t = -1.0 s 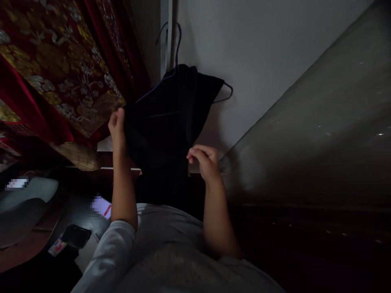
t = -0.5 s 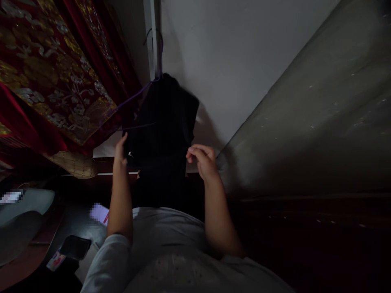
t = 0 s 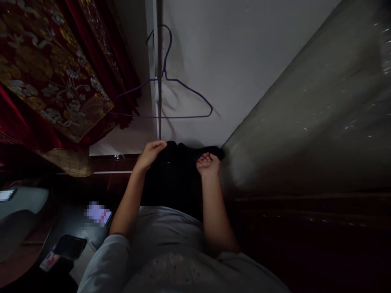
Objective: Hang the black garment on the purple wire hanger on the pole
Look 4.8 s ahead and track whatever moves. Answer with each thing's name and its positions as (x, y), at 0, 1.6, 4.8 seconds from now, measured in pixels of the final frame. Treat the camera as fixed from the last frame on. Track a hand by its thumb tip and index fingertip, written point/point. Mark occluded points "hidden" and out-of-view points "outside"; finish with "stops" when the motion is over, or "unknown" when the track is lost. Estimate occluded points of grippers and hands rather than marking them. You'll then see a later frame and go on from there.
black garment: (174, 167) (168, 163) (204, 107)
purple wire hanger: (164, 81) (164, 81) (150, 36)
left hand: (169, 144)/(170, 146) (131, 168)/(135, 161) (124, 31)/(137, 49)
right hand: (208, 149)/(208, 152) (180, 119)/(177, 118) (267, 78)/(222, 77)

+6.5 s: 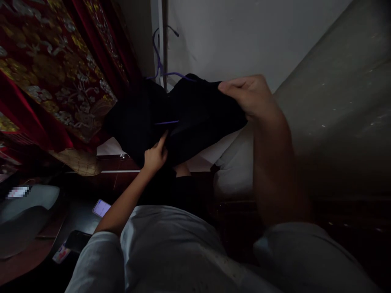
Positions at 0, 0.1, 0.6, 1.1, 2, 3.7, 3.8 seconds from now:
black garment: (174, 122) (174, 121) (162, 129) (162, 127) (168, 126) (166, 121) (168, 122)
left hand: (163, 149)/(164, 134) (164, 150)/(163, 143) (165, 172)/(152, 162) (167, 171)/(164, 168) (170, 172)/(167, 170) unknown
right hand: (215, 86)/(215, 90) (216, 84)/(216, 88) (158, 167)/(165, 167) (166, 168)/(170, 170) (168, 171)/(170, 175) (169, 150)/(176, 157) (173, 151)/(179, 158)

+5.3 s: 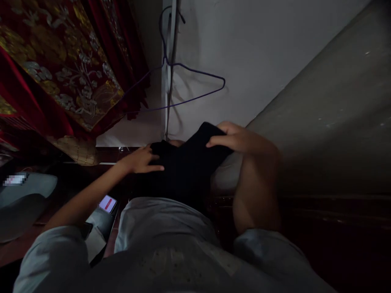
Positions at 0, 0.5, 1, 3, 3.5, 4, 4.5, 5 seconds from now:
black garment: (183, 167) (158, 141) (164, 139) (186, 119) (172, 116) (136, 164) (166, 116) (164, 123)
purple wire hanger: (166, 67) (166, 67) (166, 67) (169, 60) (128, 56) (141, 75) (206, 51) (181, 60)
left hand: (163, 170)/(156, 165) (125, 147)/(119, 147) (134, 127)/(129, 130) (151, 82)/(151, 74) (137, 46)/(136, 58) (167, 23)/(192, 63) (134, 98)/(149, 109) (151, 143)/(147, 140)
right hand: (202, 143)/(204, 142) (182, 104)/(181, 107) (191, 104)/(202, 108) (243, 84)/(215, 101) (261, 29)/(192, 43) unknown

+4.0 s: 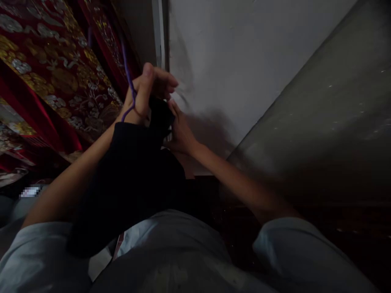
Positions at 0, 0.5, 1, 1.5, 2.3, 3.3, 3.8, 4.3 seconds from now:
black garment: (134, 175) (165, 129) (163, 135) (161, 132) (159, 133) (172, 133) (170, 127) (169, 143)
purple wire hanger: (133, 104) (192, 75) (170, 84) stops
left hand: (150, 68)/(179, 87) (134, 115)/(149, 123) (152, 153)/(149, 150) (155, 161)/(158, 163) (159, 165)/(140, 156) (172, 121)/(169, 105) (149, 96)/(150, 99) (124, 153)/(129, 157)

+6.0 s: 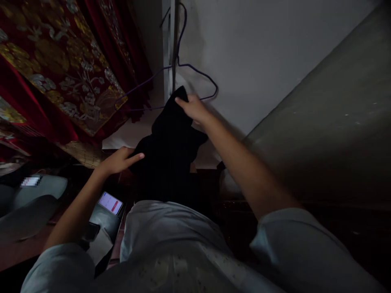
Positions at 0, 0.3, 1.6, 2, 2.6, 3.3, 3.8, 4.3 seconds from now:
black garment: (168, 151) (176, 150) hidden hidden (174, 150) (154, 150) (164, 106) (178, 121)
purple wire hanger: (176, 67) (176, 67) (176, 67) (164, 70) (131, 79) (121, 106) (155, 44) (174, 59)
left hand: (144, 156)/(138, 162) (128, 141)/(131, 142) unknown

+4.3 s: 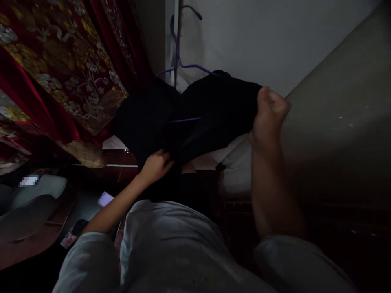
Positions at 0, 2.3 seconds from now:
purple wire hanger: (177, 63) (167, 69)
left hand: (172, 163)/(169, 164) (153, 142)/(157, 148)
right hand: (266, 88)/(258, 104) (185, 139)/(186, 144)

